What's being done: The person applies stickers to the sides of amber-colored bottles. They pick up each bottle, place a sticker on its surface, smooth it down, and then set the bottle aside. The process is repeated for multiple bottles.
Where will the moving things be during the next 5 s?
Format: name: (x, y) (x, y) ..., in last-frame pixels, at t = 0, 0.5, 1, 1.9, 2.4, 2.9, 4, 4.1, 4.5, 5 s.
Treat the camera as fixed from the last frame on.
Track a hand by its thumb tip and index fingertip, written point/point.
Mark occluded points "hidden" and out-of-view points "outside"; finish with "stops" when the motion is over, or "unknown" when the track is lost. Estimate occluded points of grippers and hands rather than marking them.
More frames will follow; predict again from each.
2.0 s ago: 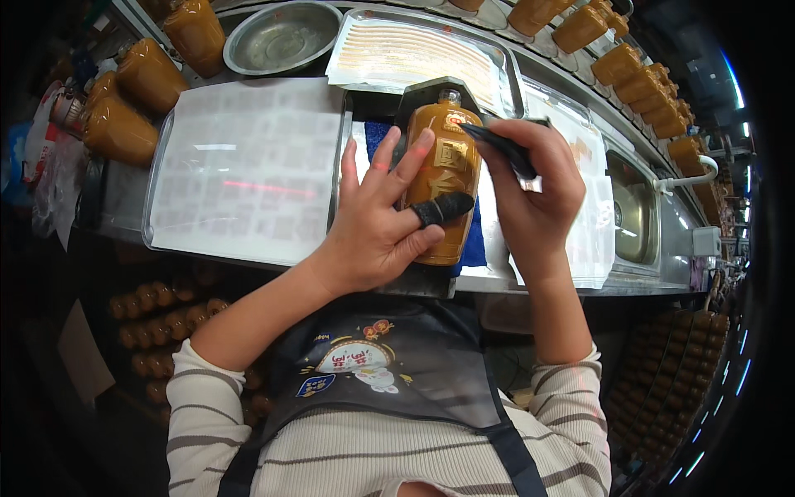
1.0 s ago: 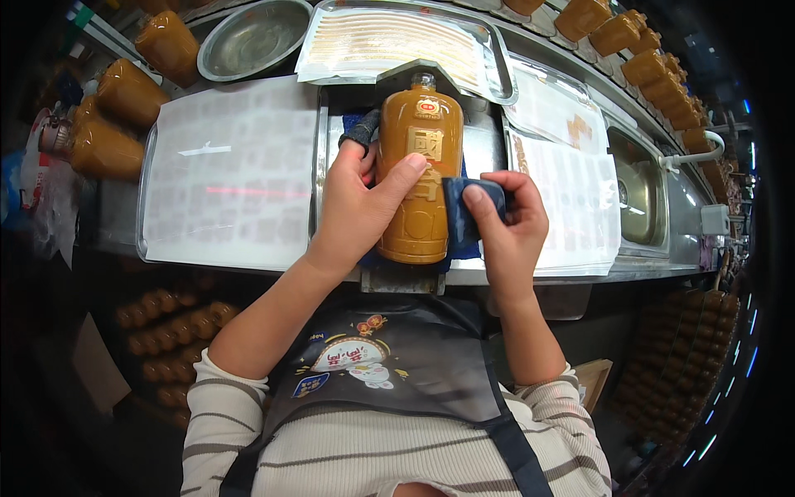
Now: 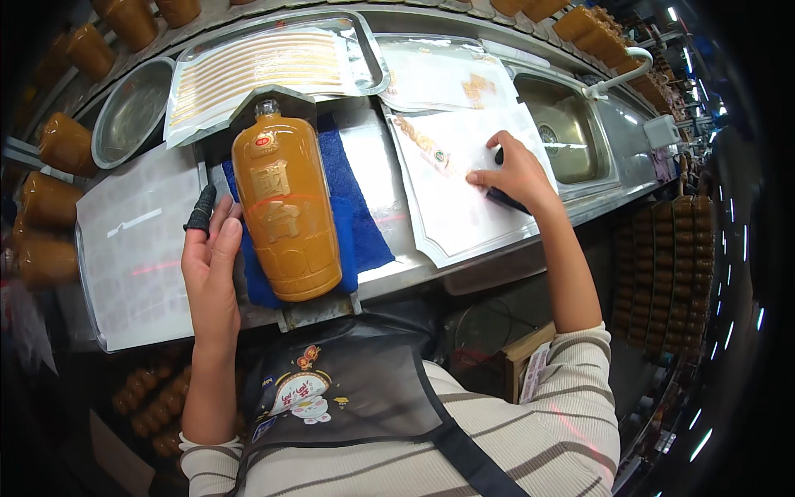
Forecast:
dark blue squeegee: (506, 195) (501, 143) (517, 141) (414, 285) (409, 273) (406, 269) (383, 280) stops
wide sticker with green emblem: (426, 145) (437, 124) (446, 113) (304, 258) (310, 244) stops
left hand: (228, 221)/(223, 195) (217, 227)/(212, 203) (195, 221)/(181, 179) (247, 269)/(234, 237) (252, 247)/(242, 225) (258, 243)/(248, 220) (274, 242)/(257, 193) (279, 241)/(263, 191) (282, 243)/(263, 193) (288, 248)/(263, 194)
right hand: (473, 180)/(493, 149) (470, 125)/(474, 112) (489, 102)/(492, 101) (367, 236)/(376, 232) (361, 219)/(373, 222) (361, 221)/(369, 222) (342, 229)/(353, 195) stops

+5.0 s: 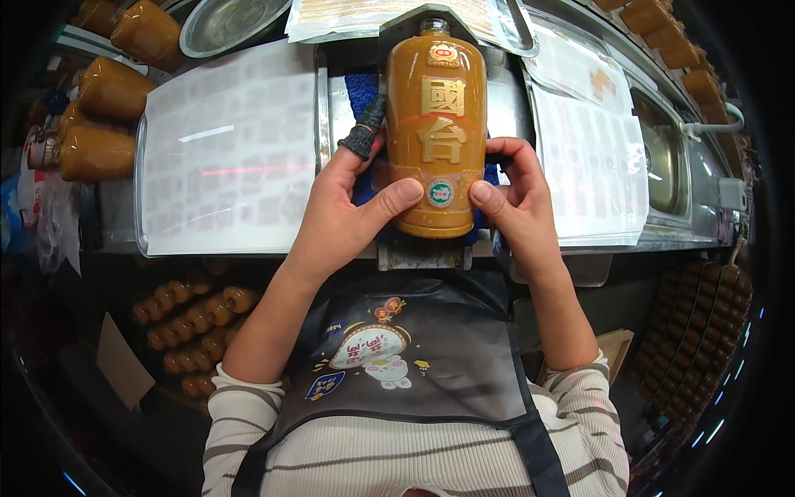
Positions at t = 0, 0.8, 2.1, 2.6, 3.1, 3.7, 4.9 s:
dark blue squeegee: (502, 244) (502, 245) (499, 260) (499, 259) (494, 265) (506, 210) (500, 204)
wide sticker with green emblem: (440, 193) (442, 193) (442, 192) (456, 190) (451, 189) (446, 190) (458, 180)
left hand: (420, 183)/(392, 120) (437, 192)/(402, 126) (405, 198)/(380, 130) (409, 201)/(387, 130) (421, 209)/(389, 132) (429, 203)/(394, 127) (426, 260)/(407, 240)

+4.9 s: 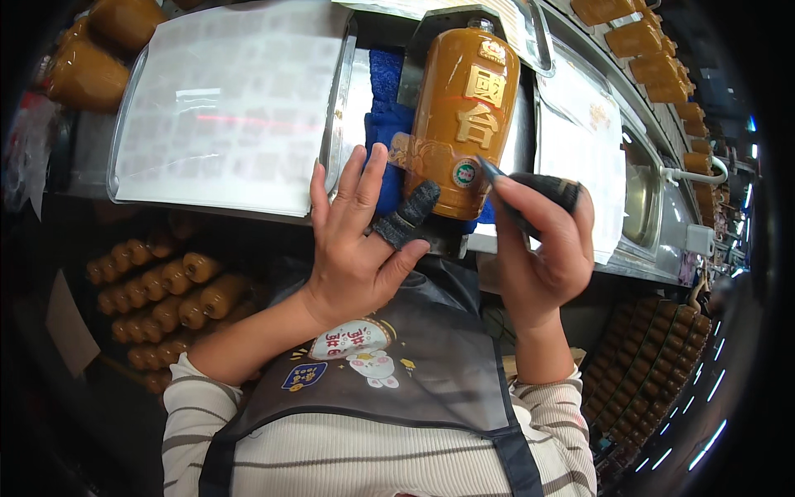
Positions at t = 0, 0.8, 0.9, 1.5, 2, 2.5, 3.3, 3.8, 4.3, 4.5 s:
dark blue squeegee: (512, 199) (494, 238) (497, 230) (515, 215) (451, 291) (503, 277) (491, 261) (514, 201) (460, 167) (462, 204)
wide sticker with green emblem: (465, 173) (469, 172) (470, 172) (463, 175) (477, 162) (475, 174) stops
left hand: (421, 245)/(402, 223) (401, 237)/(414, 199) (402, 238)/(415, 200) (408, 226)/(406, 144) (452, 214)/(423, 93) (460, 175)/(412, 94) (449, 170)/(426, 99) (459, 172)/(432, 102) (407, 165)/(410, 90) (380, 146)/(391, 84)
right hand: (498, 213)/(502, 191) (479, 236)/(491, 216) (488, 228)/(505, 207) (511, 189)/(522, 182) (452, 264)/(431, 206) (508, 232)/(500, 208) (465, 233)/(476, 184) (499, 203)/(529, 173) (449, 207)/(446, 174) (449, 237)/(448, 212)

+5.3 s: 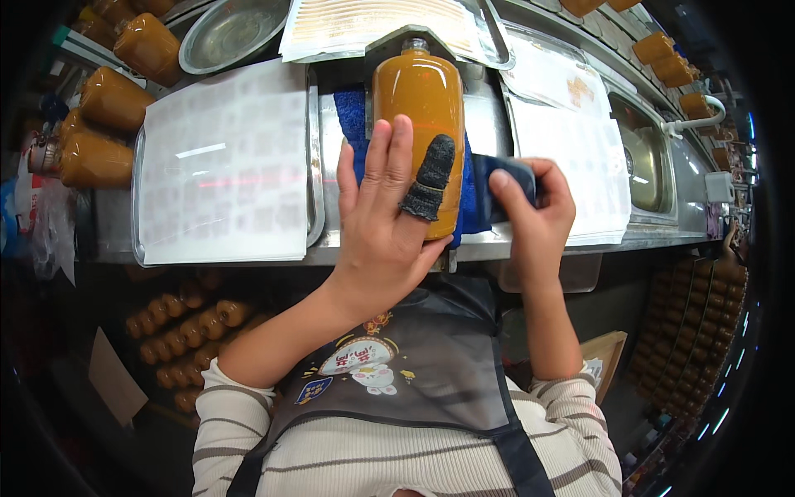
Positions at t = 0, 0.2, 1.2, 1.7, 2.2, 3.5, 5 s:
dark blue squeegee: (502, 188) (508, 191) (466, 258) (494, 224) (490, 216) (491, 212) (516, 208)
wide sticker with green emblem: (425, 195) (425, 195) (418, 198) (414, 197) (404, 200) (416, 200) (417, 203)
left hand: (441, 232)/(438, 149) (427, 235)/(400, 143) (417, 206)/(376, 145) (415, 245)/(371, 143) (410, 228)/(376, 145) (389, 236)/(402, 194) (344, 139)/(312, 86)
right hand: (494, 175)/(506, 170) (502, 183)/(512, 170) (447, 195)/(458, 183) (512, 177)/(500, 177) (479, 199)/(496, 188) (482, 202)/(511, 178) (521, 196)/(533, 175)

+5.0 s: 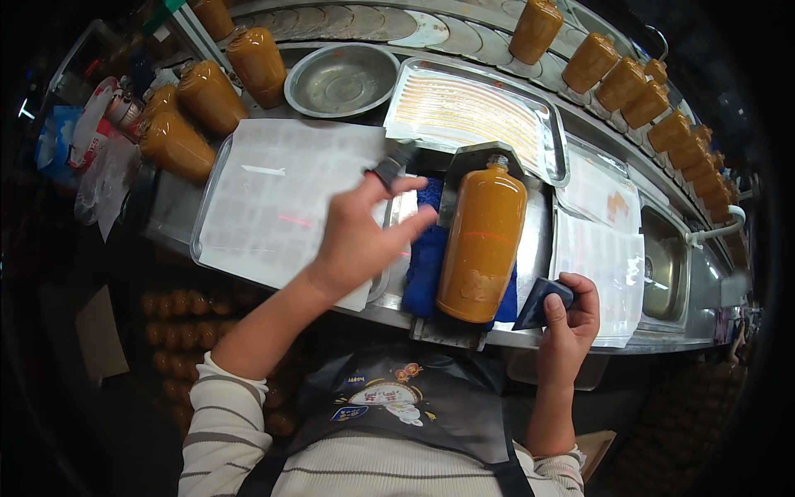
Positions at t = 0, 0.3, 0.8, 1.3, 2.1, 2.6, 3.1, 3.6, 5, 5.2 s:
dark blue squeegee: (542, 304) (535, 305) (576, 289) (604, 329) (499, 362) (499, 361) hidden hidden (496, 354) (496, 355)
thin gold sticker strip: hidden hidden (394, 114) (567, 240) (464, 305) (471, 307) (458, 302) (461, 302) (487, 307) (472, 297)
left hand: (427, 222)/(412, 169) (397, 121)/(366, 117) (378, 102)/(365, 95) (555, 233)/(549, 191) (437, 295)/(433, 263) (450, 297)/(439, 242) (463, 313)/(447, 253) (444, 296)/(441, 250) (448, 320)/(466, 304) (455, 296)/(468, 269)
right hand: (548, 296)/(560, 281) (545, 293)/(550, 277) (585, 246)/(576, 250) (584, 258)/(582, 262) (488, 311)/(492, 317) (488, 311)/(493, 317) (478, 307)/(492, 316) (475, 304)/(493, 315) (490, 301)/(490, 302) (486, 304)/(487, 305)

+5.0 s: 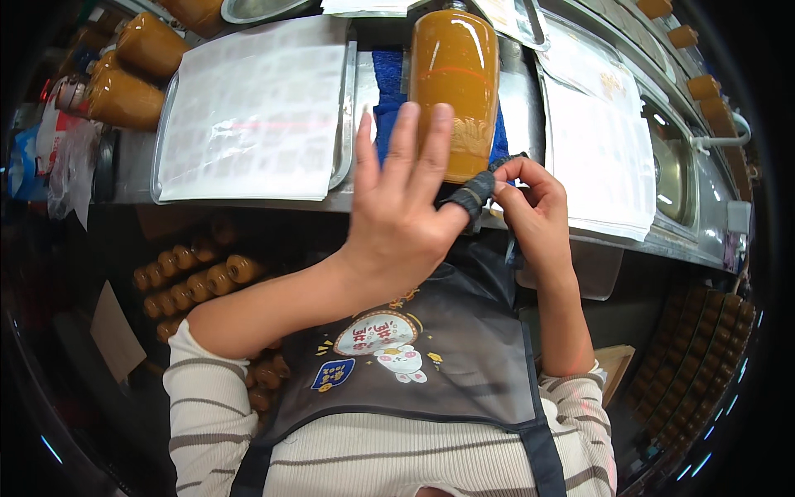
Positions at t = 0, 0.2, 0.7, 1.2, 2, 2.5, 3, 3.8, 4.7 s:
amber bottle with gold characters: (452, 94) (455, 92) (473, 95) (464, 84) (480, 88) (481, 90) (484, 90) (472, 94) (472, 90)
dark blue squeegee: (511, 252) (511, 253) (523, 252) (523, 254) (524, 257) (519, 260) (528, 256) (525, 259) hidden
wide sticker with green emblem: (466, 134) (469, 136) (477, 139) (489, 138) (465, 138) (465, 136) (453, 133) (447, 135) (434, 127)
thin gold sticker strip: (489, 193) (468, 181) (468, 182) (470, 184) (472, 186) (460, 186) (477, 186) (463, 186) (455, 185)
left hand: (443, 213)/(461, 187) (445, 179)/(456, 138) (416, 214)/(414, 186) (453, 189)/(481, 160) (420, 210)/(433, 169) (435, 195)/(433, 140) (429, 205)/(442, 178) (417, 221)/(407, 188) (425, 202)/(417, 151)
right hand: (491, 183)/(492, 186) (487, 188)/(489, 190) (500, 185)/(504, 191) (494, 193)/(499, 195) (502, 187)/(508, 193) (493, 192)/(500, 195) (504, 188)/(510, 193) (501, 189)/(507, 195) (491, 192)/(497, 195)

